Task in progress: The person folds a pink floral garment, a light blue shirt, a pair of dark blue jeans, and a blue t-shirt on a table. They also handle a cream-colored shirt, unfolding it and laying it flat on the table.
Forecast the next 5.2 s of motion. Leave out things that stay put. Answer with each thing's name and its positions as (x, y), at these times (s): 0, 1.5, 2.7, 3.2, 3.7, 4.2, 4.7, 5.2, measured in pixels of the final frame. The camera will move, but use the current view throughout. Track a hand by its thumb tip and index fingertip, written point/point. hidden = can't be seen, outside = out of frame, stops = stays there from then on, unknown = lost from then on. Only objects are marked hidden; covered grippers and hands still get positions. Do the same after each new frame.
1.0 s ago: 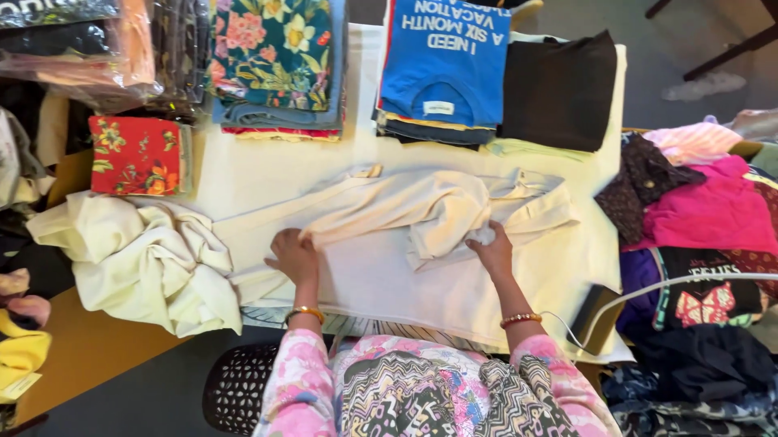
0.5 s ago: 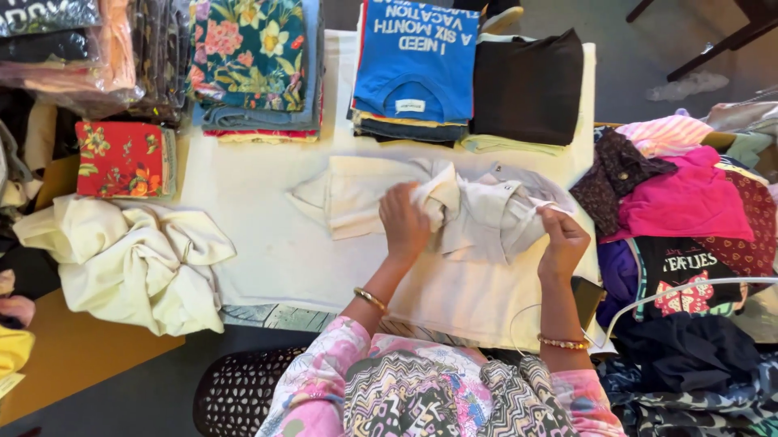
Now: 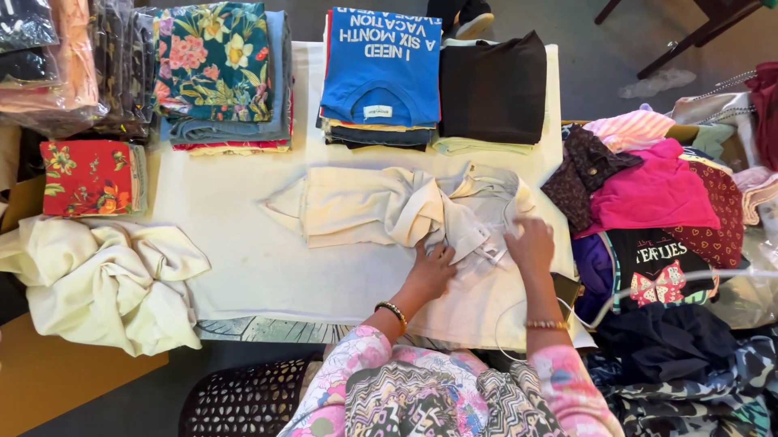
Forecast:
cream-colored long garment: (416, 209) (380, 211) (376, 219) (367, 214) (347, 200) (350, 225) (276, 272) (315, 204)
left hand: (444, 288)/(454, 269) (317, 278)/(303, 257) (312, 287)/(298, 268) (320, 275)/(315, 261) (395, 268)/(383, 230) (358, 310)/(374, 278) (112, 331)/(71, 321) (3, 190)/outside
right hand: (505, 236)/(514, 222) (480, 252)/(475, 228) (481, 249)/(483, 236) (467, 250)/(458, 237) (402, 244)/(396, 231) (381, 292)/(352, 280) (416, 239)/(417, 228) (532, 193)/(536, 188)

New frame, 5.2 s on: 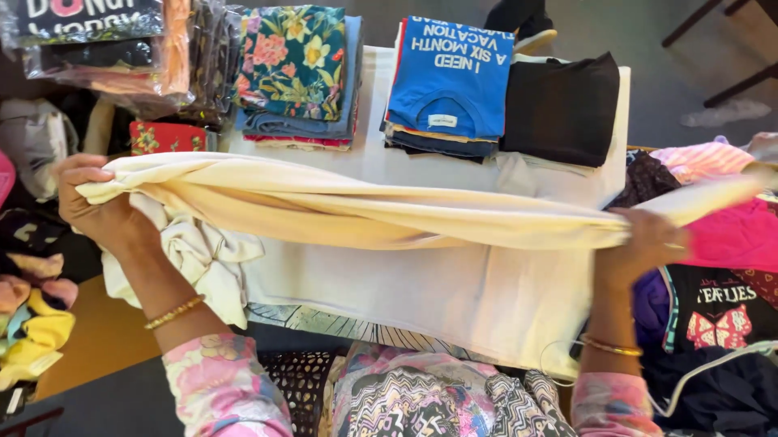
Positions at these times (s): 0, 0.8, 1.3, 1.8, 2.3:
cream-colored long garment: (383, 211) (372, 217) (380, 202) (378, 192) (389, 195)
left hand: (119, 170)/(109, 183) (218, 237)/(186, 248) (224, 241)/(213, 256) (217, 242)/(207, 249) (204, 231)/(209, 227)
right hand: (599, 222)/(605, 218) (532, 212)/(565, 193) (559, 167)/(575, 151) (522, 227)/(510, 213) (616, 241)/(611, 231)

